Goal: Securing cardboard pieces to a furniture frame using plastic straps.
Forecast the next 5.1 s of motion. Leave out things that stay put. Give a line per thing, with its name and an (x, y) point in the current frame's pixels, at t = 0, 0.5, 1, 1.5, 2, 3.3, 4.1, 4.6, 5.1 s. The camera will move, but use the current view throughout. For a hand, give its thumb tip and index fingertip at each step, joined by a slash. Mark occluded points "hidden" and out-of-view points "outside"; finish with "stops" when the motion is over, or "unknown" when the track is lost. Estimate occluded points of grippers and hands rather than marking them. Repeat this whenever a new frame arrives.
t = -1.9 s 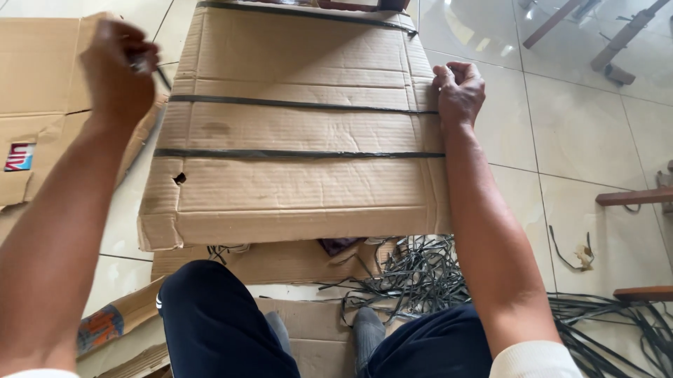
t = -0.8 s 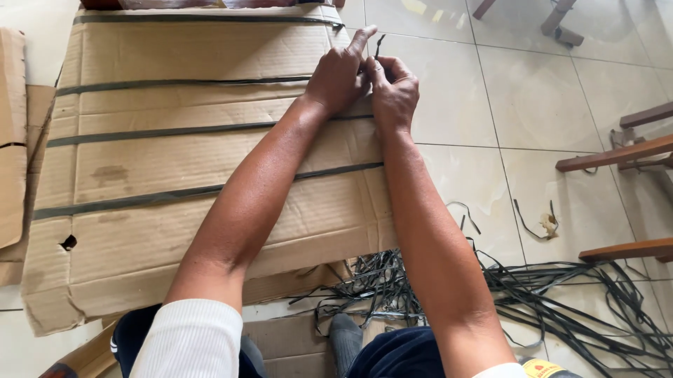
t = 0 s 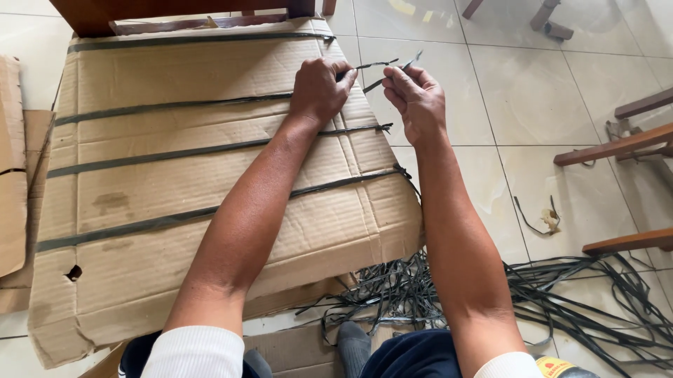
left hand: (356, 69)/(354, 69) (363, 79)/(360, 76) (357, 75)/(360, 71) (357, 86)/(363, 64) (369, 75)/(370, 68) (363, 63)/(369, 71) (360, 61)/(370, 66) (359, 83)/(361, 81) (357, 81)/(357, 82)
right hand: (397, 72)/(398, 67) (367, 74)/(369, 72) (366, 76)/(366, 78) (371, 73)/(370, 77) (379, 70)/(374, 76) (367, 95)/(361, 107) (367, 87)/(363, 84) (366, 81)/(363, 93) (363, 83)/(366, 84)

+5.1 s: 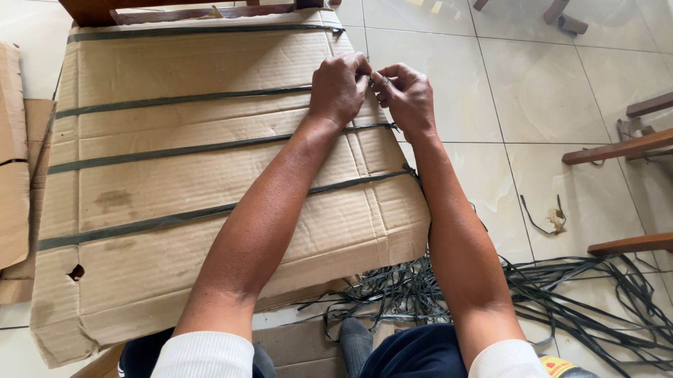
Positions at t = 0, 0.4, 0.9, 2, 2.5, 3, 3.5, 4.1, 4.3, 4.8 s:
black plastic strap: (207, 98) (205, 95) (203, 95) (206, 98) (203, 95) (211, 111) (258, 150) stops
left hand: (368, 71)/(368, 72) (365, 70)/(369, 66) (365, 75)/(367, 71) (359, 72)/(356, 69) (376, 81)/(371, 87) (392, 81)/(392, 70) (483, 288)/(490, 284) (381, 263)/(378, 261) (372, 268)/(371, 265) (374, 295)/(376, 285)
right hand: (374, 74)/(376, 75) (372, 77)/(371, 75) (377, 81)/(370, 75) (376, 109)/(366, 114) (382, 112)/(377, 103) (383, 150)/(381, 138) (438, 205)/(435, 201) (498, 245)/(496, 238) (502, 241)/(500, 236) (521, 258)/(521, 257)

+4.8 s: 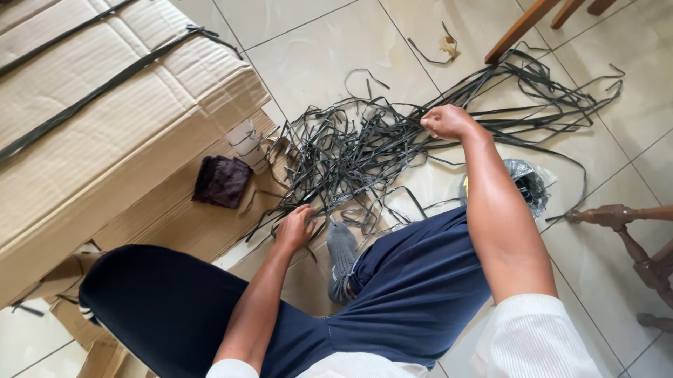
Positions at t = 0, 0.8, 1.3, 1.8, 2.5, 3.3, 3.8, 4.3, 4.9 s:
black plastic strap: hidden hidden hidden (378, 80) (280, 177) (102, 247) outside outside outside
left hand: (315, 221)/(314, 212) (322, 224)/(321, 203) (322, 224)/(322, 203) (319, 221)/(318, 204) (266, 177)/(270, 175) (38, 294)/(45, 287) outside outside (75, 141)/(69, 136)
right hand: (423, 123)/(426, 123) (415, 108)/(412, 103) (413, 115)/(406, 110) (398, 88)/(393, 86) (297, 183)/(296, 181) (184, 212)/(195, 203) (225, 174)/(230, 161) (279, 117)/(282, 105) (278, 111)/(273, 89)

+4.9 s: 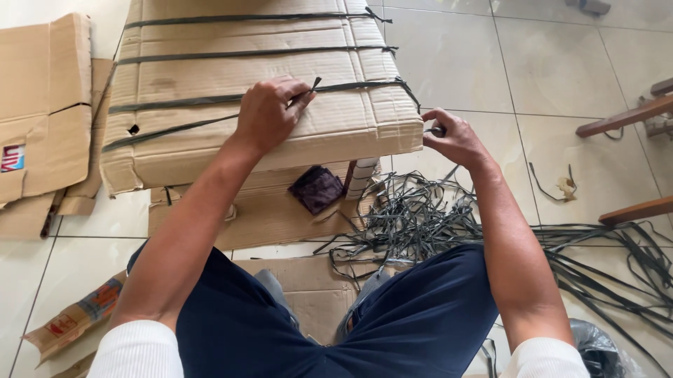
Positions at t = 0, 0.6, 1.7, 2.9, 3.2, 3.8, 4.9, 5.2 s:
black plastic strap: (200, 124) (211, 118) (242, 124) (250, 127) (249, 129) (247, 126) (242, 127) (240, 127)
left hand: (313, 94)/(309, 90) (331, 93)/(327, 92) (404, 107)/(400, 111) (433, 97)/(435, 93) (434, 89)/(433, 87) (431, 82)/(433, 88) (394, 100)/(391, 96) (395, 107)/(401, 92)
right hand: (421, 138)/(425, 121) (406, 136)/(400, 127) (407, 143)/(405, 136) (456, 80)/(456, 75) (490, 86)/(476, 82) (412, 108)/(413, 102) (407, 105)/(406, 98) (406, 101)/(407, 112)

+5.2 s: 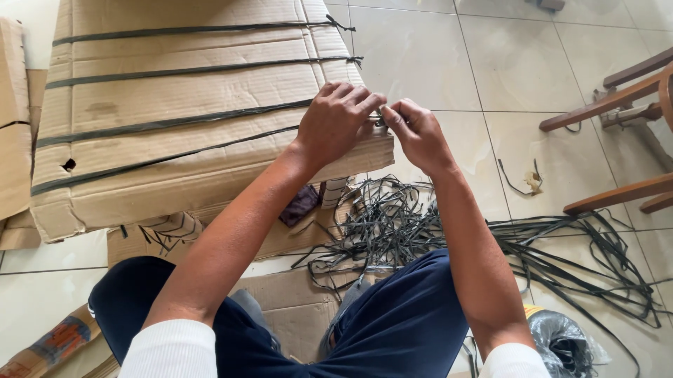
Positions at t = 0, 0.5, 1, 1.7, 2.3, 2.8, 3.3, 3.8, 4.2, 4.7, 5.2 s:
black plastic strap: (203, 148) (202, 147) (201, 148) (207, 148) (207, 153) (199, 164) stops
left hand: (373, 118)/(378, 103) (385, 123)/(395, 113) (378, 123)/(388, 121) (384, 112)/(383, 106) (378, 96)/(371, 101) (401, 94)/(392, 94) (393, 81)/(391, 87) (399, 91)/(396, 94) (393, 83)/(391, 85) (397, 97)/(398, 88) (378, 122)/(383, 117)
right hand: (384, 112)/(386, 122) (388, 105)/(381, 114) (386, 102)/(377, 113) (388, 99)/(384, 108) (385, 110)/(387, 110) (376, 122)/(376, 97) (390, 120)/(386, 134) (396, 124)/(392, 125) (389, 121)/(382, 123) (387, 117)/(382, 122) (388, 120)/(390, 122)

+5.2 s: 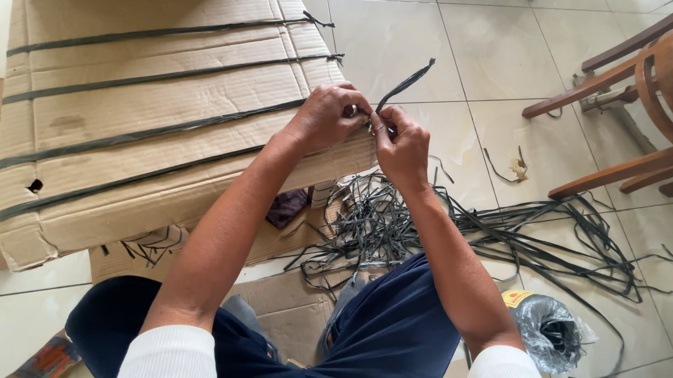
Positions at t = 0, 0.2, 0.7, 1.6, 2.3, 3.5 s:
left hand: (365, 118)/(370, 112) (367, 116)/(367, 112) (366, 116)/(365, 110) (365, 116)/(362, 111) (365, 118)/(369, 110) (355, 108)/(354, 106)
right hand: (375, 116)/(378, 118) (376, 115)/(380, 118) (376, 112)/(378, 110) (371, 121)/(377, 115) (385, 120)/(375, 116) (379, 140)/(377, 134)

